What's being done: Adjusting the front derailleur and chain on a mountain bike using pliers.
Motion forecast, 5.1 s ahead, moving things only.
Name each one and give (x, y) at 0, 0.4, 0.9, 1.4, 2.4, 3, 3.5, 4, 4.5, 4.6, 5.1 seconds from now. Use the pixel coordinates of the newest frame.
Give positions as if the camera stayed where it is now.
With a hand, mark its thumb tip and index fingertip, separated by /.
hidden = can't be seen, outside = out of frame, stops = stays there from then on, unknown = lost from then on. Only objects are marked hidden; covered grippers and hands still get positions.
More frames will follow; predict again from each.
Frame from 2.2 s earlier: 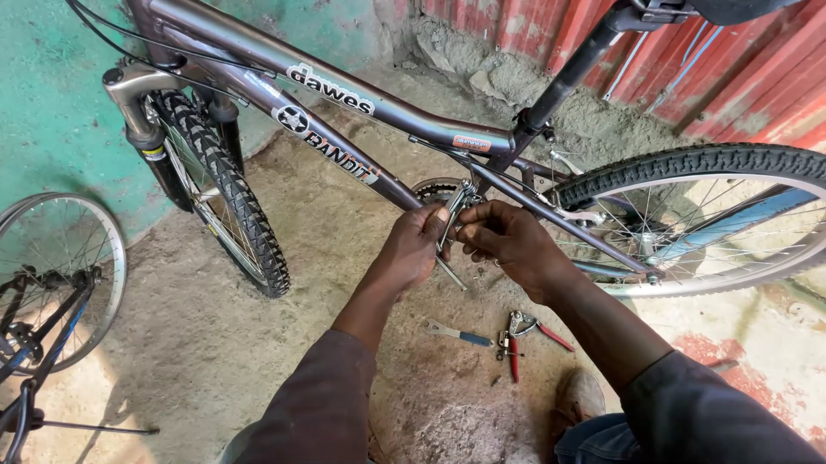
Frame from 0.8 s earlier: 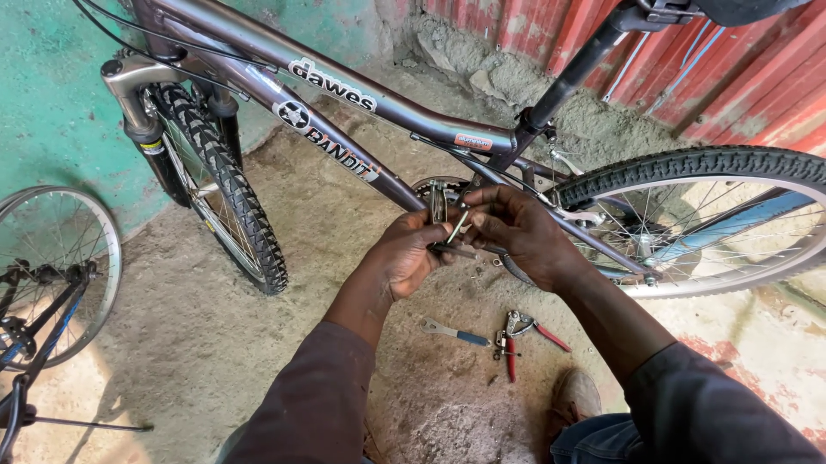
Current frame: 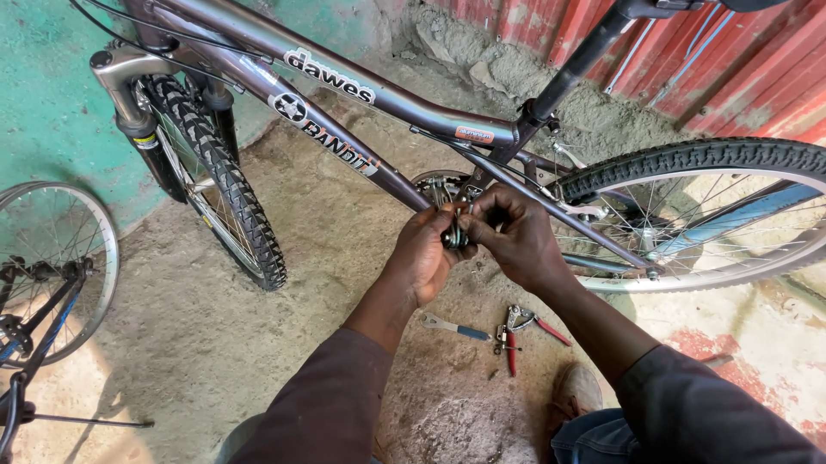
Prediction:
folding hex key multi-tool: (454, 229) (458, 227) (507, 228) (487, 240) (428, 158) (419, 160) (422, 162) (419, 190) (412, 188) (412, 189) (425, 185)
left hand: (448, 204)/(464, 207) (443, 205)/(469, 207) (508, 239)/(501, 220) (472, 264)/(487, 236) (385, 162)/(391, 154) (385, 167)/(396, 163) stops
right hand: (453, 229)/(467, 229) (472, 227)/(468, 229) (550, 178)/(524, 197) (493, 221)/(477, 232) (406, 160)/(423, 177) (401, 162)/(413, 176) (408, 166)/(415, 181) (406, 146)/(399, 175) (426, 147)/(408, 168) (426, 146)/(407, 171) (416, 155)/(411, 158)

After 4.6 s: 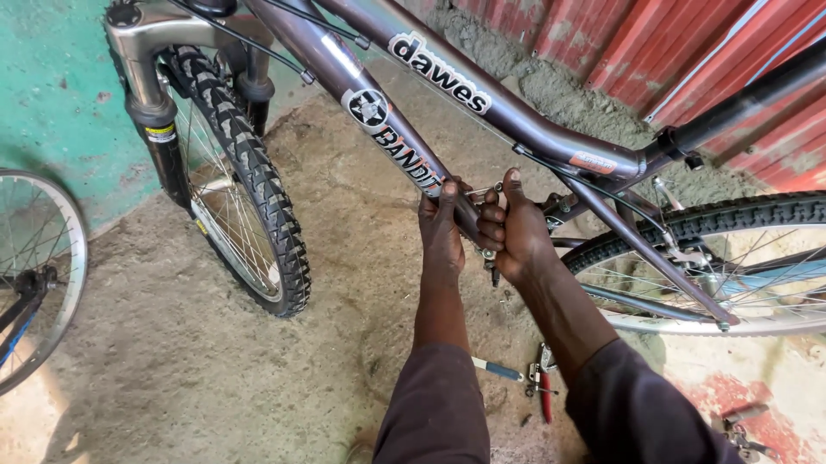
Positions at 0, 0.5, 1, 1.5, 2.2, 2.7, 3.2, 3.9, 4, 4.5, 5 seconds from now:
folding hex key multi-tool: (494, 219) (508, 215) (501, 211) (500, 214) (494, 206) (496, 203) (516, 224) (516, 222) (516, 223) (520, 220) (511, 214)
left hand: (453, 186)/(456, 181) (454, 187)/(457, 182) (454, 185)/(457, 180) (452, 186)/(457, 182) (456, 182)/(462, 178) (452, 185)/(456, 179) (452, 186)/(473, 194) stops
right hand: (517, 170)/(490, 198) (501, 179)/(493, 182) (514, 170)/(491, 180) (515, 170)/(492, 179) (511, 161)/(488, 175) (497, 184)/(489, 195) (527, 190)/(505, 198) (533, 197)/(512, 202) (534, 199)/(512, 203) (531, 199)/(515, 202) (524, 200)/(515, 197)

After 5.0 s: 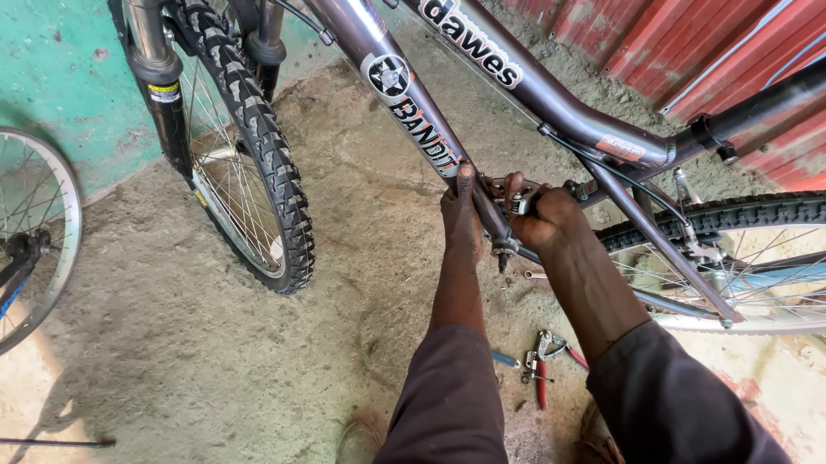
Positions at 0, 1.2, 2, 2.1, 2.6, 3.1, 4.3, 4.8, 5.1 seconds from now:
folding hex key multi-tool: (523, 202) (538, 213) (544, 193) (538, 189) (523, 182) (527, 199) (507, 185) (514, 177) (514, 182)
right hand: (538, 189)/(529, 185) (531, 213)/(527, 199) (525, 206)/(523, 194) (525, 192)/(529, 188) (505, 178)/(513, 199) (502, 177)/(508, 195) (496, 179)/(508, 189) (490, 182)/(486, 172) (490, 177)/(490, 174)

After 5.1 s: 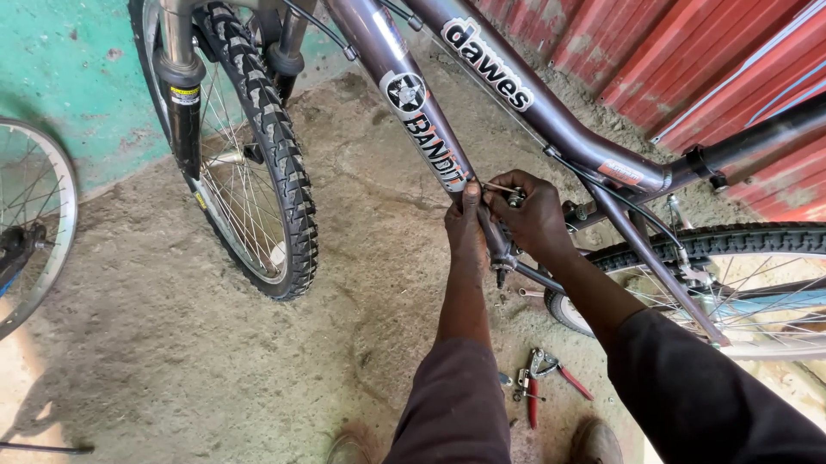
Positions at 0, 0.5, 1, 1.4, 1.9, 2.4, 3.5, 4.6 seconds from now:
folding hex key multi-tool: (514, 197) (534, 226) (521, 191) (514, 193) (517, 222) (518, 197) (499, 250) (517, 238)
left hand: (473, 184)/(485, 198) (474, 183)/(489, 196) (473, 184)/(488, 197) (474, 182)/(486, 195) (473, 182)/(487, 196) (482, 160)/(461, 171) (487, 167)/(479, 177) (491, 180)/(489, 196)
right hand: (491, 192)/(491, 188) (515, 171)/(508, 192) (506, 185)/(500, 193) (503, 180)/(502, 192) (494, 179)/(492, 193) (515, 191)/(500, 189) (510, 220)/(496, 223) (545, 199)/(513, 208)

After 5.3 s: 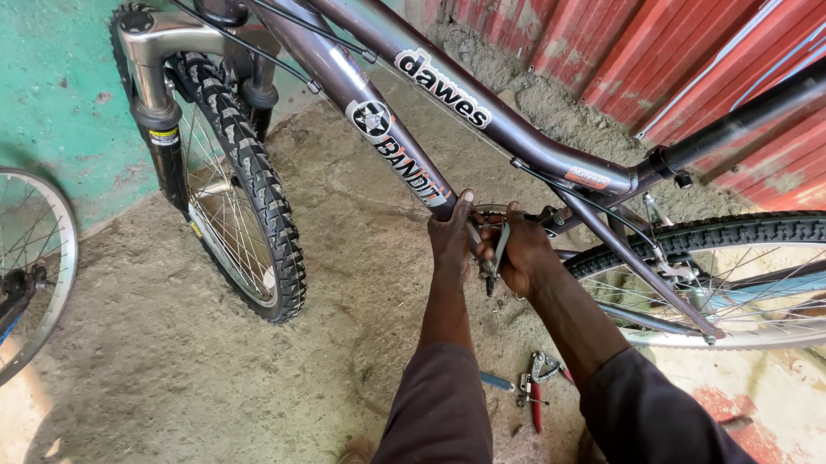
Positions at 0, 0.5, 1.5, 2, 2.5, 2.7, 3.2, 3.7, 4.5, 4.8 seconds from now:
folding hex key multi-tool: (499, 247) (506, 254) (489, 229) (504, 241) (501, 252) (501, 254) (507, 263) (513, 258) (491, 244) (489, 190)
left hand: (471, 194)/(469, 207) (444, 203)/(468, 203) stops
right hand: (515, 210)/(490, 223) (503, 215)/(496, 232) (503, 186)/(485, 197) (510, 201)/(496, 208) (510, 212)/(492, 223) (512, 218)/(496, 225) (506, 222)/(495, 231) (500, 214)/(493, 217) (502, 261)/(481, 231) (487, 189)/(502, 204)

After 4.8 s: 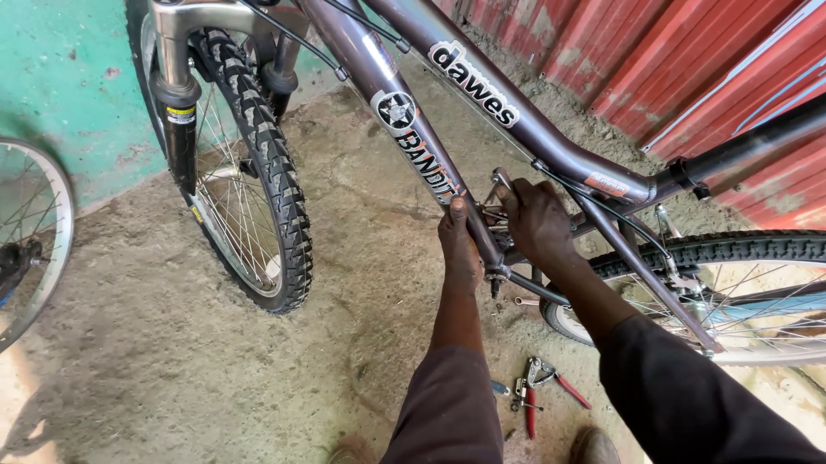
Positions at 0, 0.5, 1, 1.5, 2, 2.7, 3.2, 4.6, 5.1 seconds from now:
folding hex key multi-tool: (503, 187) (520, 197) (529, 195) (537, 217) (504, 193) (527, 191) (579, 251) (553, 254) (537, 243)
left hand: (457, 197)/(477, 207) (456, 198)/(476, 206) (514, 219)/(521, 227) (514, 220)/(520, 218) (501, 215)/(504, 226) (514, 207)/(522, 212) (561, 248)/(563, 235) (534, 234)/(535, 226) (520, 225)/(525, 223)
right hand: (502, 186)/(514, 203) (510, 178)/(509, 193) (533, 173)/(525, 176) (517, 218)/(514, 223) (500, 183)/(500, 203) (513, 195)/(513, 198) (581, 247)/(567, 241) (545, 265)/(556, 248) (542, 262)/(547, 240)

